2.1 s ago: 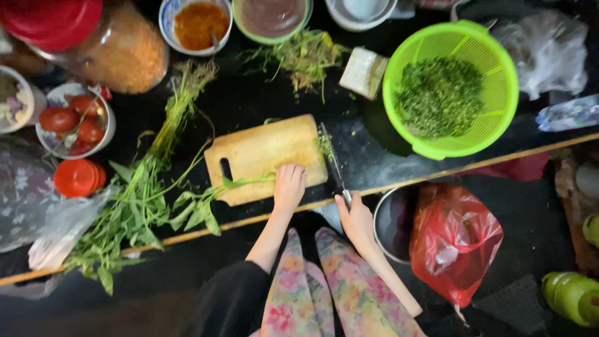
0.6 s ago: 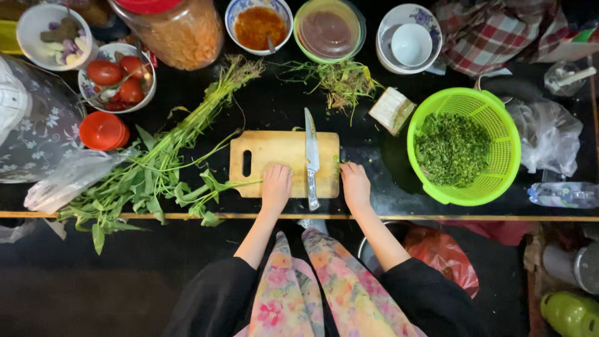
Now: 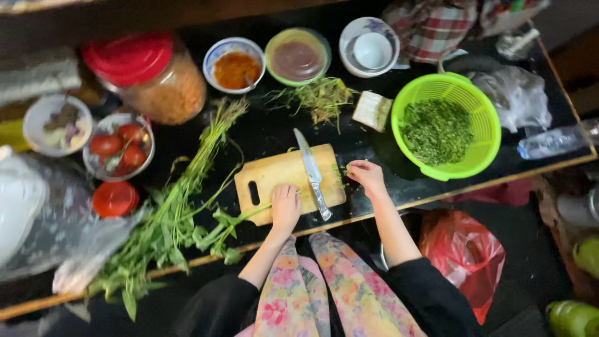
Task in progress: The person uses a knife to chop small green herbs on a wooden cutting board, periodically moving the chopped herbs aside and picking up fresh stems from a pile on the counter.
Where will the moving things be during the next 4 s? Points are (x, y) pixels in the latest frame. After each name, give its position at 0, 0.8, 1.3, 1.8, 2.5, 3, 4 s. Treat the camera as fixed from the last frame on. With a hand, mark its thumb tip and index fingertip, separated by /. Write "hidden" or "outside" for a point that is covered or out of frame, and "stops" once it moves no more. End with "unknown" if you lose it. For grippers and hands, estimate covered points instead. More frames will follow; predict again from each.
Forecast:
leafy green herb stem: (233, 223) (241, 209) stops
handful of chopped herbs: (343, 170) (352, 174) (361, 157) (362, 171) (460, 108) hidden hidden
left hand: (298, 197)/(297, 191) (345, 175)/(349, 169) (348, 171)/(348, 159) (355, 176)/(355, 172) (442, 122)/(451, 111) (365, 178)/(364, 167) (371, 161)/(372, 157)
right hand: (349, 167)/(350, 165) (407, 167)/(414, 162) (368, 162)/(363, 144) (367, 181)/(362, 173) (461, 113)/(462, 103) (374, 165)/(372, 147) (406, 161)/(398, 157)

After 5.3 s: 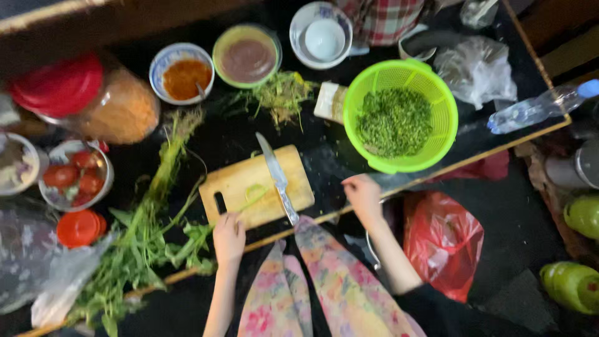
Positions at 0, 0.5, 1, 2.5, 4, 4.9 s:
steel kitchen knife: (278, 179) (278, 179) (278, 179) (278, 179) (290, 196) (284, 197)
leafy green herb stem: (212, 229) (201, 241) (197, 237) (186, 239) (215, 232) (216, 229)
left hand: (239, 223)/(237, 214) (222, 233)/(220, 223) (212, 245)/(211, 239) (200, 215)/(198, 213) (278, 205)/(277, 201) (280, 203)/(278, 201)
right hand: (351, 190)/(349, 185) (368, 149)/(370, 147) (302, 107)/(313, 97) (270, 158)/(271, 155) (294, 231)/(295, 202) (292, 223)/(288, 202)

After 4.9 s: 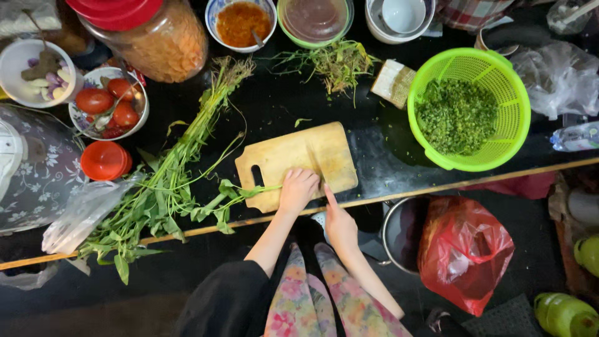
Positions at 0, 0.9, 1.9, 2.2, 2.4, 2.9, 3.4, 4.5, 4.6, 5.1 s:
steel kitchen knife: (319, 176) (329, 181) (336, 195) (338, 198) (337, 199) (332, 185) (329, 190) (321, 189) (319, 186) (326, 173)
left hand: (318, 182)/(316, 179) (321, 182)/(319, 180) (322, 181)/(318, 179) (322, 182)/(318, 181) (321, 181)/(318, 181) (320, 182)/(318, 180) (322, 183)/(317, 183) (316, 184)/(314, 182) (316, 184)/(312, 181) (309, 191)/(307, 188)
right hand: (327, 205)/(327, 182) (336, 212)/(337, 190) (347, 229)/(346, 205) (349, 233)/(347, 209) (349, 233)/(347, 210) (339, 217)/(340, 193) (336, 215)/(346, 211) (329, 214)/(342, 211) (328, 210)/(339, 208) (328, 196)/(339, 199)

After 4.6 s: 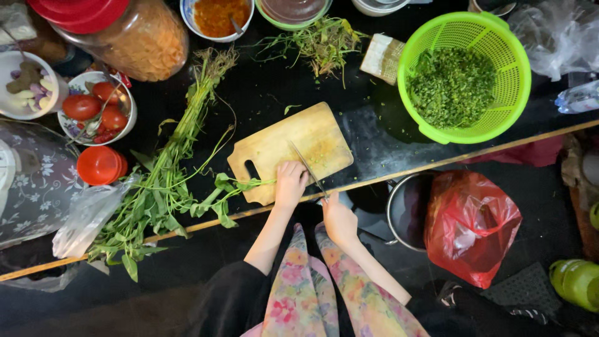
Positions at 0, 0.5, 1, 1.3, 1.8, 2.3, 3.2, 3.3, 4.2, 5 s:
steel kitchen knife: (311, 174) (316, 160) (307, 170) (331, 157) (332, 174) (328, 165) (340, 177) (337, 181) (321, 173) (322, 174)
leafy green herb stem: (236, 188) (231, 190) (231, 186) (231, 184) (247, 180) (255, 163) (233, 182) (225, 181) (233, 183) (233, 185)
left hand: (307, 173)/(303, 170) (300, 180)/(298, 178) (299, 175)/(296, 168) (299, 174)/(296, 168) (304, 177)/(303, 170) (298, 149)/(299, 146) (312, 158)/(310, 154) (314, 166)/(314, 162) stops
right hand: (322, 198)/(333, 196) (321, 185)/(332, 187) (314, 188)/(327, 184) (323, 180)/(340, 161) (326, 183)/(337, 168) (324, 177)/(335, 168) (331, 212)/(341, 201) (330, 208)/(346, 198) (323, 203)/(330, 181) (321, 209)/(327, 184)

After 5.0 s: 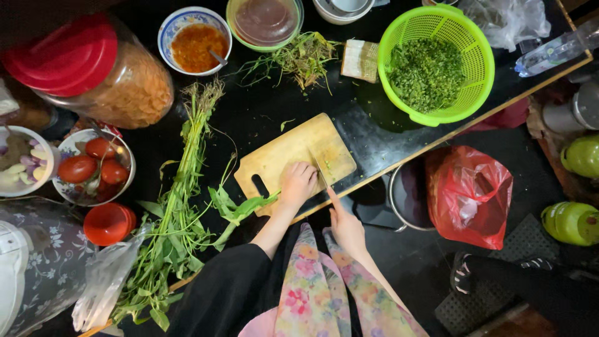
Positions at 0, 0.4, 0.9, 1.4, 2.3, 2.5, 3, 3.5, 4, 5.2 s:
steel kitchen knife: (324, 180) (321, 168) (315, 162) (320, 176) (317, 169) (315, 181) (317, 173) (308, 177) (311, 182) (318, 174)
leafy green herb stem: (241, 212) (240, 214) (241, 215) (243, 216) (239, 215) (239, 216) (238, 217) (239, 224) (239, 220) (235, 224)
left hand: (316, 175)/(314, 172) (316, 177)/(313, 175) (317, 179)/(314, 178) (315, 177)/(314, 175) (311, 177)/(309, 174) (309, 182)/(307, 179) (309, 184)/(308, 181) (310, 187)/(308, 184) (308, 185)/(306, 183) (300, 187)/(298, 183)
right hand: (331, 213)/(331, 188) (328, 196)/(330, 173) (324, 192)/(324, 168) (329, 205)/(328, 181) (326, 200)/(326, 177) (327, 214)/(326, 190) (325, 206)/(326, 180) (320, 205)/(320, 180) (323, 205)/(331, 200) (325, 199)/(334, 202)

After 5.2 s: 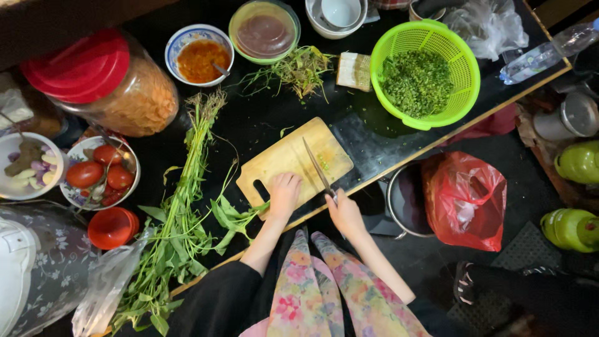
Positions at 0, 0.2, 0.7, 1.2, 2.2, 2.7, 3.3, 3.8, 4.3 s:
steel kitchen knife: (320, 172) (318, 178) (314, 175) (328, 163) (338, 155) (335, 152) (321, 154) stops
leafy green herb stem: (239, 220) (243, 211) (244, 210) (240, 213) (268, 212) (264, 213) (259, 200) (261, 199) (263, 198)
left hand: (302, 185)/(301, 181) (311, 180)/(309, 176) (313, 180)/(311, 177) (309, 190)/(306, 186) (320, 168)/(323, 156) (311, 177)/(313, 163) (317, 162)/(313, 160) stops
right hand: (327, 197)/(335, 200) (325, 202)/(334, 205) (326, 198)/(335, 196) (339, 184)/(348, 183) (355, 168)/(363, 163) (346, 174)/(353, 162) (340, 181)/(333, 158) (333, 173)/(324, 150) (340, 180)/(329, 158)

